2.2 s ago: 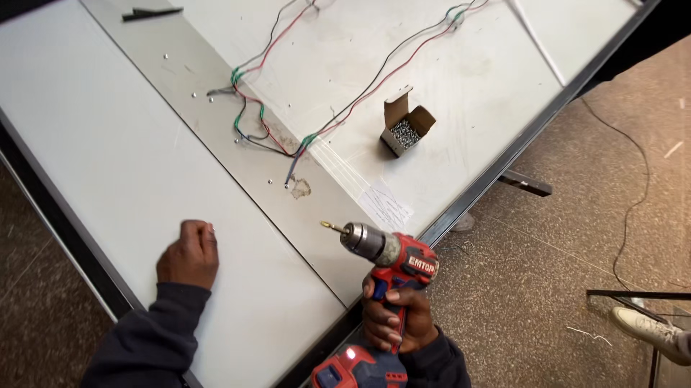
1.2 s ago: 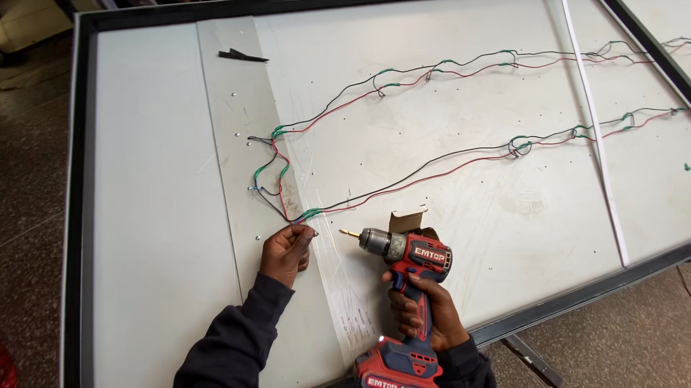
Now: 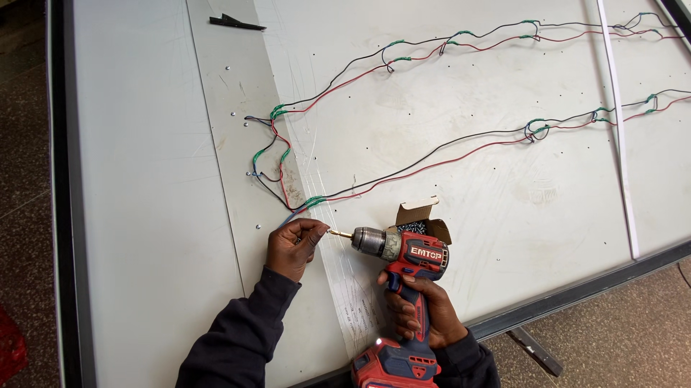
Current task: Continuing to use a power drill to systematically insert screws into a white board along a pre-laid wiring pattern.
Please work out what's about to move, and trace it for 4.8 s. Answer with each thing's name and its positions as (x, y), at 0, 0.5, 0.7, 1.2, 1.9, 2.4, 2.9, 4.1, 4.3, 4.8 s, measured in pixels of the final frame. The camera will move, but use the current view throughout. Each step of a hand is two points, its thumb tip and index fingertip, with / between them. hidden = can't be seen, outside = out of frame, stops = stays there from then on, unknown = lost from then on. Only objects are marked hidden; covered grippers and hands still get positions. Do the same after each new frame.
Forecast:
red cordless drill: (410, 274) (408, 273) (411, 270) (425, 264) (406, 246) (402, 242) (364, 203) stops
handful of silver screws: hidden hidden hidden hidden hidden hidden (318, 247) (272, 206) stops
small silver screw: (327, 230) (328, 230) (337, 228) (351, 209) (333, 212) (331, 213) hidden hidden hidden hidden
left hand: (325, 233)/(326, 233) (328, 233)/(328, 233) (338, 234)/(337, 232) (373, 247)/(380, 243) (380, 256)/(388, 254) (379, 256)/(387, 256) (336, 239)/(344, 234) (279, 193)/(289, 190) stops
right hand: (405, 283)/(382, 285) (403, 282)/(381, 284) (405, 283)/(382, 284) (411, 270)/(394, 264) (382, 254)/(388, 263) (373, 251)/(387, 264) (354, 235)/(376, 247) (370, 237)/(385, 247) stops

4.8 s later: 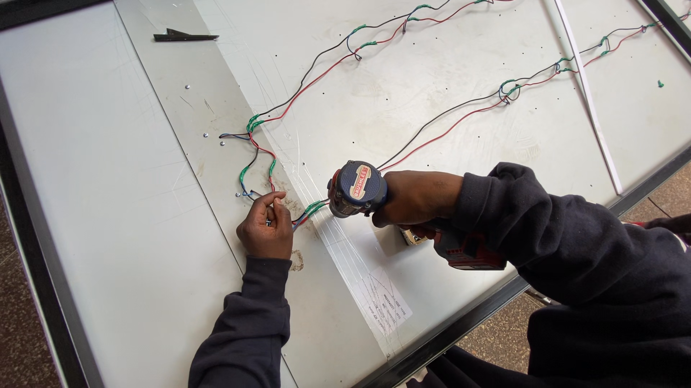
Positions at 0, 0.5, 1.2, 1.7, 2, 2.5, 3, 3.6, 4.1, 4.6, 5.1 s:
red cordless drill: (369, 198) (370, 198) (364, 199) (363, 194) (363, 198) (357, 200) (448, 207) (433, 255) (429, 252) (423, 255) (417, 253)
handful of silver screws: (269, 220) (269, 220) (269, 221) (269, 221) (269, 221) (270, 218) (259, 216) (288, 254) (294, 238) (306, 244) (312, 248)
left hand: (273, 206)/(283, 201) (272, 206)/(282, 201) (273, 206)/(283, 201) (273, 205)/(282, 200) (273, 206)/(283, 201) (277, 205)/(285, 202) (267, 211)/(271, 193) (292, 245)/(288, 236) (297, 233)/(301, 212) (309, 229)/(314, 218) (310, 228)/(321, 218)
right hand: (382, 226)/(398, 232) (383, 227)/(398, 233) (376, 222)/(388, 228) (378, 213)/(390, 218) (385, 219)/(395, 221) (372, 229)/(398, 229) (425, 244)/(409, 235) (428, 266)/(406, 271) (425, 260)/(402, 265) (421, 261)/(416, 276) (412, 264)/(392, 267)

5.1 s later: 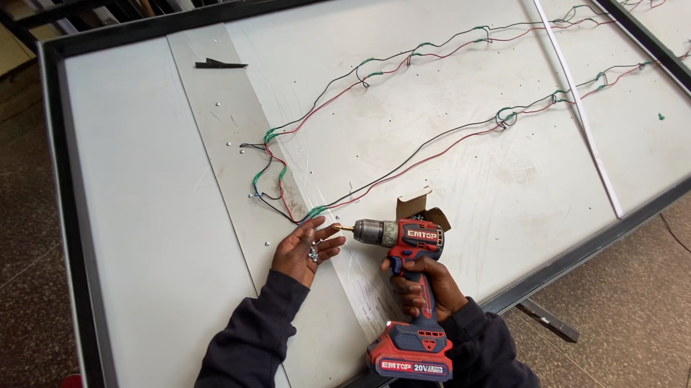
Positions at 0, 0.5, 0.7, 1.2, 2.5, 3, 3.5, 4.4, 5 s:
handful of silver screws: (313, 252) (314, 248) (314, 248) (315, 253) (317, 244) (317, 241) (308, 249) (305, 259) (302, 265)
left hand: (312, 232)/(324, 226) (313, 245)/(314, 237) (313, 242)/(317, 238) (319, 237)/(330, 226) (317, 252)/(329, 224) (329, 248)/(327, 233) (311, 239)/(317, 238) (325, 282)/(318, 276) (304, 251)/(311, 254)

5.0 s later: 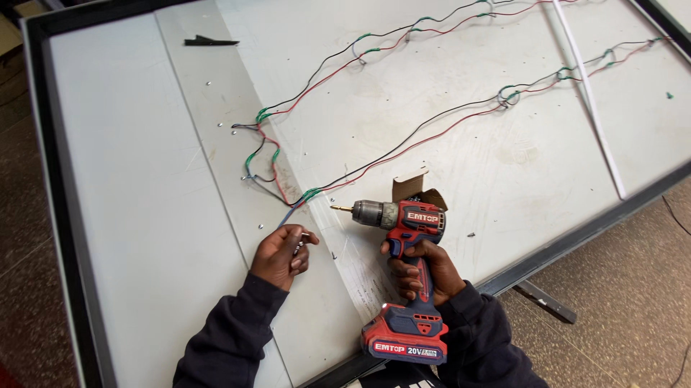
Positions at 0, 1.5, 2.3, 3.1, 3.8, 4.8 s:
handful of silver screws: (297, 248) (295, 221) (297, 222) (296, 221) (294, 224) hidden
small silver screw: (307, 234) (320, 215) (321, 216) (319, 215) (317, 218) (318, 202)
left hand: (299, 234)/(306, 237) (316, 217)/(315, 213) (317, 219)/(318, 215) (313, 218)/(317, 217) (315, 224)/(317, 219) (317, 209)/(319, 202)
right hand: (410, 257)/(391, 256) (405, 263)/(382, 257) (405, 262)/(387, 260) (403, 264)/(383, 259) (404, 264)/(391, 266) (400, 255)/(376, 248)

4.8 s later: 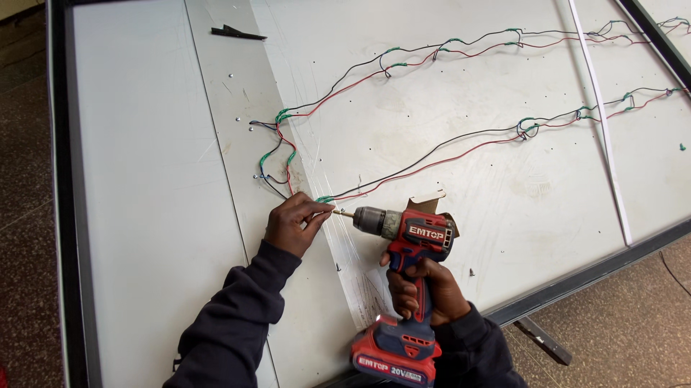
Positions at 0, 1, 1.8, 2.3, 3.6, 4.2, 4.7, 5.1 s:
red cordless drill: (412, 257) (356, 166) (345, 129) stops
small silver screw: (331, 211) hidden (321, 162) stops
left hand: (329, 218)/(332, 212) (318, 171)/(316, 168) (301, 150)/(302, 143) (305, 153)/(306, 148) stops
right hand: (410, 277)/(386, 266) (322, 173)/(338, 189) (334, 168)/(351, 171) (337, 171)/(353, 171) (341, 171)/(353, 171) stops

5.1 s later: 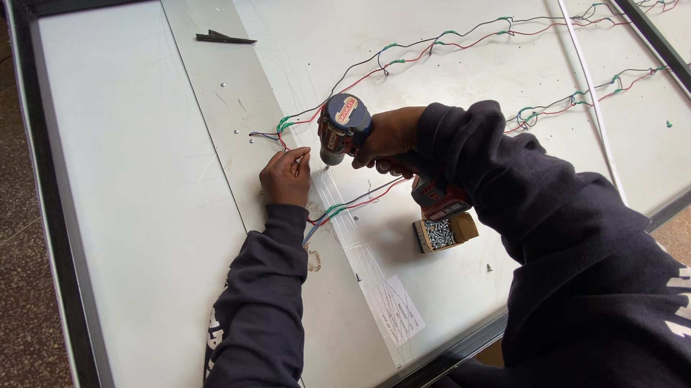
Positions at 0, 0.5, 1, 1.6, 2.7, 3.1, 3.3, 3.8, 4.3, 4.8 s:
red cordless drill: (355, 133) (355, 132) (355, 132) (356, 131) (352, 134) (352, 134) (351, 135) (397, 77) (442, 270) (430, 260)
left hand: (310, 160)/(312, 156) (311, 161)/(313, 156) (311, 160)/(313, 156) (310, 160)/(313, 156) (310, 161)/(313, 155) (298, 164)/(304, 151) (297, 169)/(304, 154) (281, 155)/(287, 150) (280, 176)/(277, 162) (323, 205)/(334, 198)
right hand: (358, 172)/(368, 173) (359, 172)/(369, 172) (356, 172)/(369, 171) (357, 171)/(369, 171) (358, 172)/(367, 172) (360, 172)/(368, 172) (360, 172)/(368, 172) (382, 120)/(425, 129) (426, 280)/(412, 276) (418, 264)/(414, 277)

